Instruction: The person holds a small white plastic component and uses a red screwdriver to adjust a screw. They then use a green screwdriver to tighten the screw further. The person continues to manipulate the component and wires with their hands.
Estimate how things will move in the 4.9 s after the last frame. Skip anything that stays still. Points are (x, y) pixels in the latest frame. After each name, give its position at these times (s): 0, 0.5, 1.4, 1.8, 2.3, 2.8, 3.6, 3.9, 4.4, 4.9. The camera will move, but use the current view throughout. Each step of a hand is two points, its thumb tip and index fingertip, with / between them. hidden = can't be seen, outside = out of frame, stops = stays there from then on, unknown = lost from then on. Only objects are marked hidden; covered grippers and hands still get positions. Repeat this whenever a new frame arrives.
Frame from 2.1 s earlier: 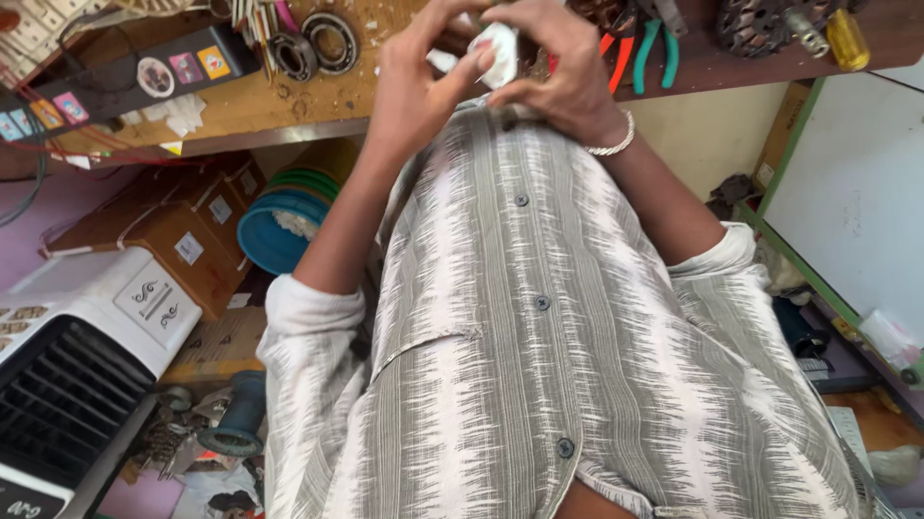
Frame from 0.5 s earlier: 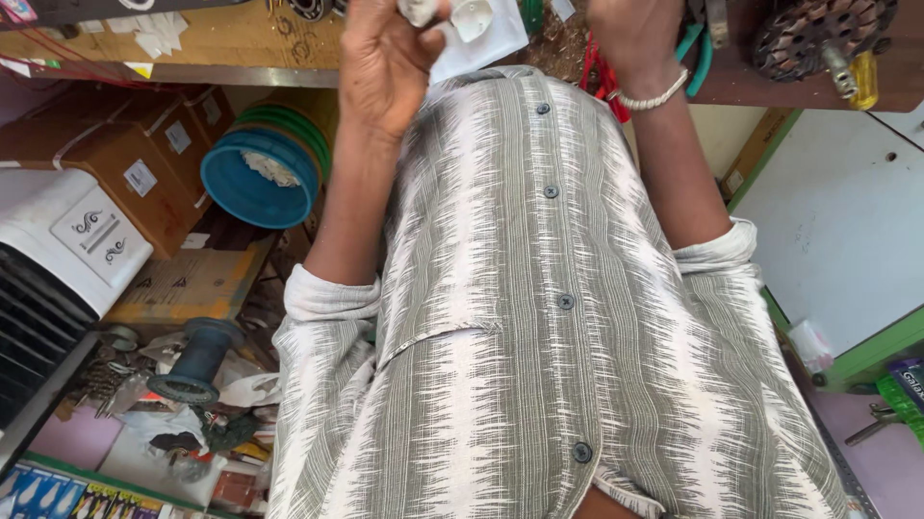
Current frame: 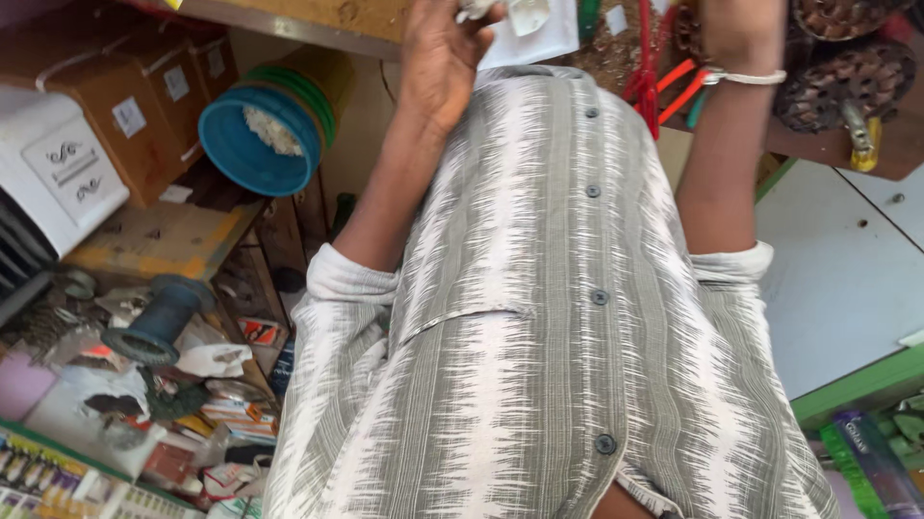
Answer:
small white plastic plug component: (474, 7) (488, 4) outside outside (521, 22) (517, 12) outside outside stops
red wire lead: hidden hidden (577, 2) (589, 3) (559, 46) (591, 22) (581, 13) (581, 14) (581, 25) (587, 27)
left hand: outside outside (512, 13)/outside (522, 29)/(522, 2) (506, 20)/(519, 13) outside (511, 2)/outside (515, 5)/outside (515, 8)/outside (517, 17)/outside

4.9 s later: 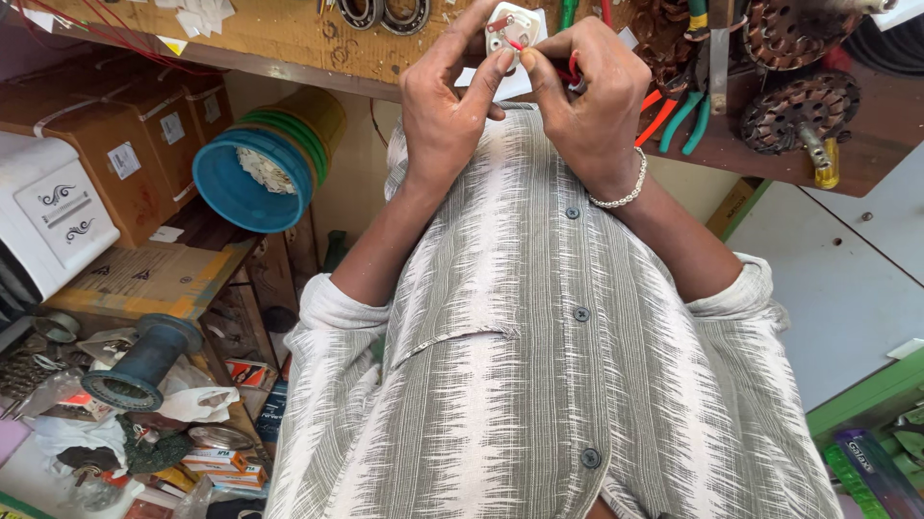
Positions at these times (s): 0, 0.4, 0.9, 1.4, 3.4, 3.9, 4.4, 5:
small white plastic plug component: (514, 32) (503, 23) (501, 26) (520, 20) hidden (410, 53) (453, 22) (478, 2)
red wire lead: (572, 63) (546, 71) (559, 40) (580, 56) hidden (475, 74) (530, 59) (558, 42)
green-handled screwdriver: (567, 12) (567, 12) (567, 12) (567, 12) hidden hidden outside (605, 58)
left hand: (506, 56)/outside (494, 44)/outside (493, 38)/(492, 5) (508, 37)/(510, 3) (423, 21)/(419, 28) (408, 31)/(407, 36) (453, 11)/(444, 21) outside/(478, 11)
right hand: (527, 48)/(545, 58) (515, 38)/(531, 43) (519, 29)/(538, 29) (525, 36)/(548, 43) unknown

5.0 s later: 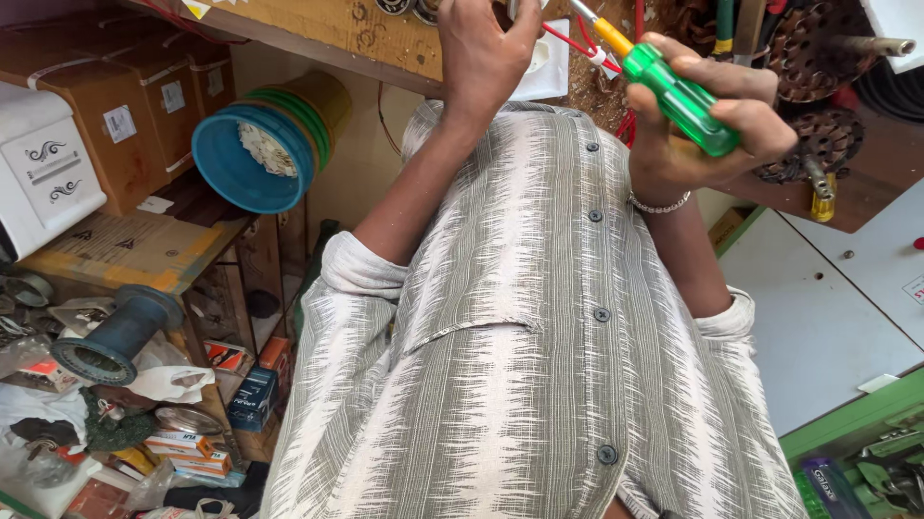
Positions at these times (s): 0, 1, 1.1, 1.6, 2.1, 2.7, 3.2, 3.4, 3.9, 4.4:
small white plastic plug component: (520, 6) (492, 3) (493, 2) outside outside outside outside outside hidden hidden
red wire lead: (592, 53) (544, 24) (542, 24) (579, 40) (597, 40) outside (608, 38) (602, 45) (602, 44) (613, 52)
green-handled screwdriver: (650, 72) (594, 65) (592, 65) (632, 64) (723, 68) (656, 135) (656, 131) (648, 130) (639, 116) (628, 129)
left hand: outside/(518, 15) outside/(493, 13) outside/(496, 8) outside outside outside outside outside outside (571, 14)/outside
right hand: (631, 103)/(723, 102) (589, 94)/(656, 80) (587, 87)/(659, 74) (612, 74)/(694, 83) (711, 90)/(889, 51) (664, 159)/(682, 128) (657, 144)/(675, 115) (645, 140)/(666, 112) (636, 132)/(658, 94) (608, 142)/(644, 97)

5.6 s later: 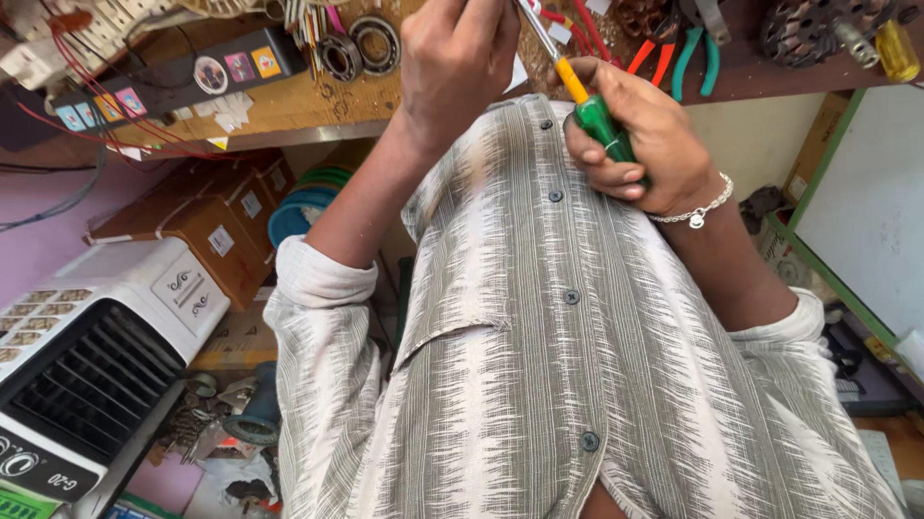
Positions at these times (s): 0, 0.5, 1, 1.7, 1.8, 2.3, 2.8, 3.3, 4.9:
small white plastic plug component: hidden (516, 18) outside (436, 29) (435, 36) (439, 31) (453, 35) (453, 42) (418, 56)
red wire lead: (560, 22) (563, 29) (532, 25) (526, 25) (526, 17) (526, 24) (539, 21) (533, 26) (517, 39)
green-handled screwdriver: (592, 115) (595, 152) (652, 122) (667, 6) (653, 40) (584, 98) (590, 77) (584, 83) (645, 35)
left hand: (509, 3)/outside (510, 45)/(534, 2) outside (440, 29)/(438, 34) (459, 31)/(452, 28) (459, 34)/(453, 24) (471, 38)/(465, 27) (469, 42)/(463, 35) (419, 64)/(424, 35)
right hand: (612, 69)/(561, 77) (603, 110)/(555, 143) (687, 75)/(618, 99) (658, 21)/outside (662, 28)/(650, 7) (582, 110)/(588, 74) (591, 88)/(596, 54) (587, 91)/(584, 58) (635, 50)/(653, 25)

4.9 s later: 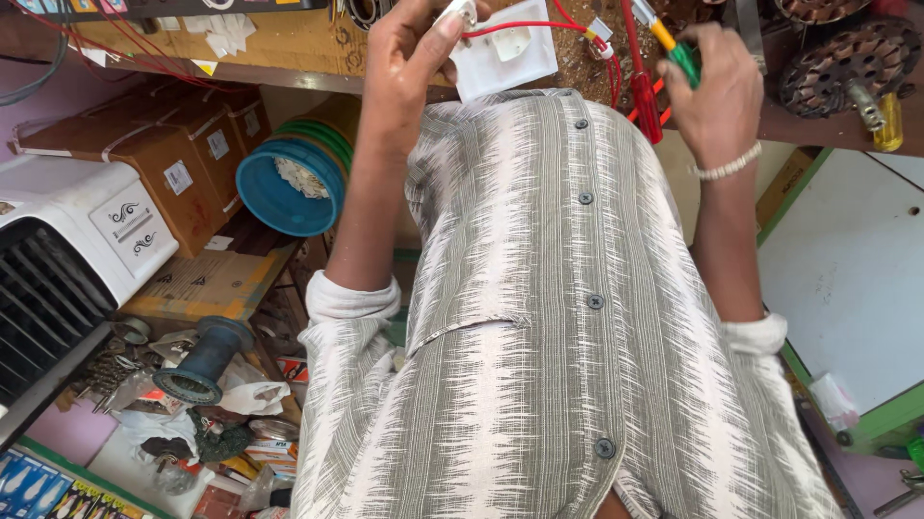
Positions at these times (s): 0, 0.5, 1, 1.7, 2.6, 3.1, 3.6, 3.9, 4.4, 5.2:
small white plastic plug component: (458, 19) (494, 54) (500, 81) (501, 30) (498, 92) (483, 55) (491, 58) (512, 35) (509, 24) (496, 17)
red wire lead: (566, 26) (571, 27) (560, 70) (512, 26) (548, 107) (590, 76) (579, 51) (566, 59) (543, 43) (539, 10)
green-handled screwdriver: (679, 55) hidden hidden (649, 22) stops
left hand: (458, 27)/outside (509, 93)/(507, 26) (498, 48)/(504, 19) (487, 2)/(475, 25) unknown

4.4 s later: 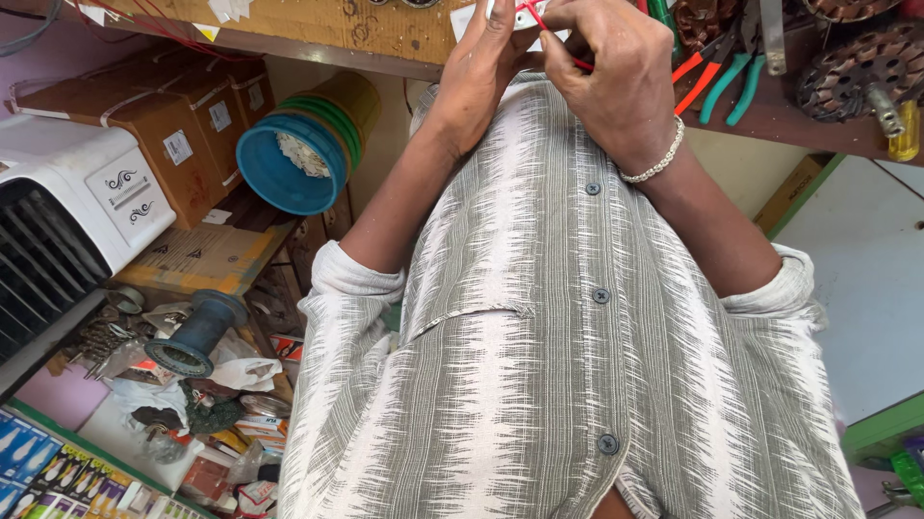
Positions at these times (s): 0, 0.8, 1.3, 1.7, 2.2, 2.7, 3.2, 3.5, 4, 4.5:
small white plastic plug component: (523, 13) (510, 4) (504, 18) (515, 23) (531, 21) outside (486, 2) outside hidden hidden
red wire lead: (556, 35) (555, 1) (638, 37) (611, 19) (623, 15) (528, 13) (582, 40) (594, 31) (579, 9) outside
green-handled screwdriver: (660, 12) (660, 12) (660, 12) (660, 12) (660, 12) (660, 12) (662, 23) (655, 10) (655, 8) (712, 38)
left hand: (498, 1)/outside (505, 13)/outside (506, 25)/outside (521, 35)/outside (536, 35)/outside (495, 2)/outside (497, 11)/outside outside outside outside
right hand: (550, 35)/(552, 25) (546, 25)/(556, 24) (532, 29)/(557, 27) (536, 33)/(554, 28) (555, 25)/(570, 24) (551, 31)/outside (657, 60)/(685, 5) (654, 46)/outside (658, 46)/outside (730, 74)/(730, 23)

